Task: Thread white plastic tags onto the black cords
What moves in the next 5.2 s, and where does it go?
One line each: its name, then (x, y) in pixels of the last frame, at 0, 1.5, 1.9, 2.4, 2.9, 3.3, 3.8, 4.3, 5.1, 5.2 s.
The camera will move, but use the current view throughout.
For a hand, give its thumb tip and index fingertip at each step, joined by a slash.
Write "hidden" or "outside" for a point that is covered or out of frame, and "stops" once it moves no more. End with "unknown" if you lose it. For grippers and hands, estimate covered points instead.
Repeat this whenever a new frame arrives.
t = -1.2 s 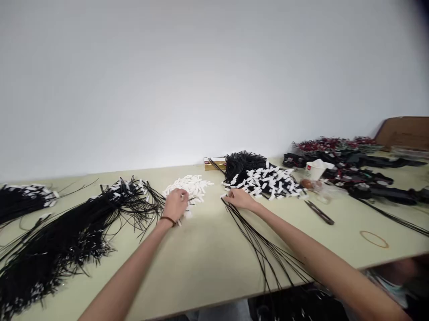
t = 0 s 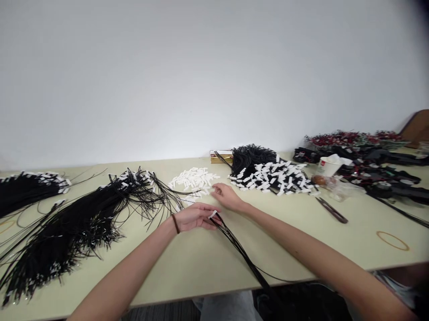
bundle of black cords: (240, 249) (232, 249) (233, 250) (232, 247) (233, 249) (231, 248) (229, 246) (218, 249) stops
white plastic tag: hidden (218, 200) (216, 202) (211, 199) (213, 201) (210, 194) (206, 192) stops
left hand: (217, 214)/(222, 213) (213, 201)/(214, 205) (215, 203)/(215, 209) (213, 200)/(211, 206) (215, 201)/(213, 208) (212, 196)/(212, 203) (209, 193)/(209, 199) (213, 195)/(210, 202) (209, 195)/(208, 199) (209, 195)/(208, 199)
right hand: (213, 193)/(211, 188) (218, 202)/(219, 200) (217, 204)/(215, 202) (218, 211)/(212, 210) (218, 212)/(213, 212) (239, 177)/(235, 181) (257, 165)/(253, 169) (270, 156)/(265, 163) (275, 156)/(262, 155) unknown

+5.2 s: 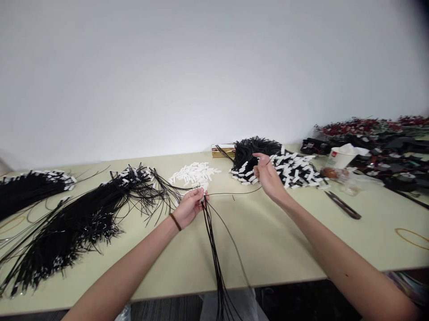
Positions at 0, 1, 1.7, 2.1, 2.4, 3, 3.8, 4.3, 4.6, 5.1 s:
white plastic tag: (205, 187) (205, 187) (210, 189) (209, 189) (210, 190) (210, 189) (209, 189) (211, 191) (215, 193) (216, 194)
left hand: (207, 190)/(206, 194) (206, 188)/(209, 193) (210, 190)/(212, 197) (210, 189)/(211, 196) (210, 190)/(212, 197) (210, 190)/(211, 197) (209, 190)/(209, 198) (211, 191)/(210, 200) (213, 193)/(213, 201) (214, 194)/(214, 202)

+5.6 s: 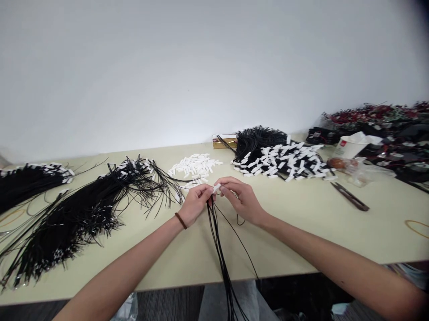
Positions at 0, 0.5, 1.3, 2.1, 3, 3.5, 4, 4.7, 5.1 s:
bundle of black cords: (220, 247) (220, 247) (220, 248) (222, 248) (222, 250) (228, 241) (229, 241) (229, 243) (228, 245)
white plastic tag: (217, 187) (217, 186) (218, 187) (218, 187) (211, 182) (208, 179) (205, 179) (209, 181) (212, 182)
left hand: (216, 187)/(216, 195) (216, 187)/(215, 195) (217, 188)/(215, 197) (216, 189)/(215, 197) (219, 192)/(217, 199) (208, 181)/(209, 187) (206, 180)/(207, 186) (210, 182)/(211, 188) (211, 183)/(213, 189)
right hand: (223, 188)/(221, 198) (224, 188)/(220, 195) (224, 189)/(222, 197) (221, 201)/(216, 201) (220, 202)/(216, 202) (241, 165)/(235, 170) unknown

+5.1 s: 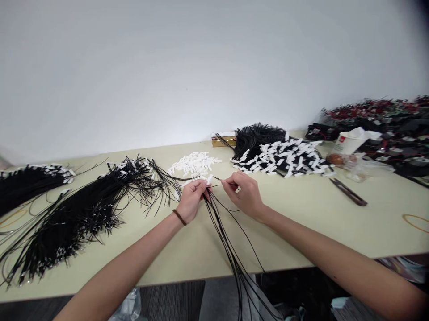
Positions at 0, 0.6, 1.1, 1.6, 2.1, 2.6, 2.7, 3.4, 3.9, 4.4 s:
white plastic tag: (210, 179) (209, 179) (210, 179) (211, 181) (214, 183) (207, 178) (207, 177) (204, 176) stops
left hand: (209, 181)/(211, 187) (210, 181)/(211, 187) (210, 182)/(211, 188) (211, 182)/(211, 190) (214, 185)/(214, 192) (208, 180)/(209, 187) (207, 180)/(208, 185) (206, 178)/(207, 183) (206, 178)/(207, 181) (201, 177)/(205, 180)
right hand: (223, 181)/(230, 189) (224, 181)/(226, 189) (224, 180)/(227, 190) (224, 182)/(225, 189) (222, 185)/(223, 191) (220, 189)/(214, 185) (218, 194)/(212, 190) (219, 190)/(216, 191) (218, 195)/(211, 193) (236, 168)/(232, 167)

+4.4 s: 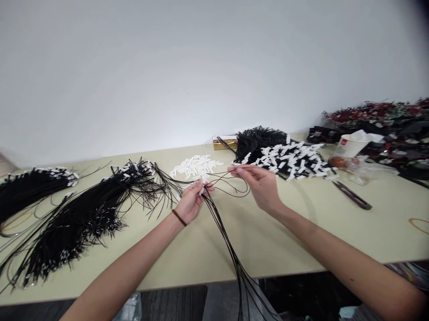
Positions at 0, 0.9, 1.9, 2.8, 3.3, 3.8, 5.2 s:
white plastic tag: (204, 179) (208, 181) (210, 182) (217, 187) stops
left hand: (203, 180)/(207, 184) (209, 182)/(211, 187) (211, 182)/(213, 188) (217, 190)/(218, 195) stops
right hand: (238, 172)/(235, 171) (230, 184)/(230, 187) (230, 187)/(229, 190) (227, 191)/(227, 196) (228, 191)/(229, 197) (226, 189)/(224, 191) (218, 203)/(214, 203)

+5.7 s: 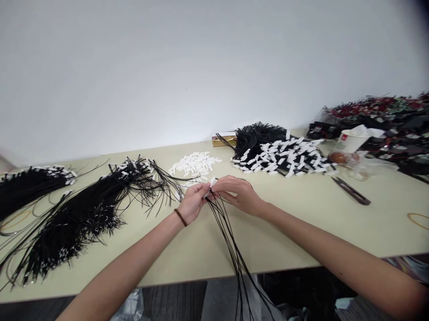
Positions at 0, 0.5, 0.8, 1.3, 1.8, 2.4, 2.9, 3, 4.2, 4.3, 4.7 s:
left hand: (213, 184)/(213, 189) (211, 183)/(212, 188) (212, 183)/(212, 187) (215, 186)/(215, 191) (212, 183)/(213, 189) (212, 182)/(212, 187) (207, 180)/(210, 183) (207, 179)/(209, 183) (205, 179)/(207, 182) (206, 179)/(208, 182) (210, 181)/(212, 185)
right hand: (219, 192)/(212, 193) (217, 197)/(214, 195) (219, 197)/(210, 197) (221, 201)/(209, 199) (222, 193)/(212, 192) (227, 188)/(216, 187) (225, 188)/(217, 184) (225, 187)/(217, 184) (272, 143)/(269, 138) (253, 156)/(249, 155) (227, 181)/(231, 190)

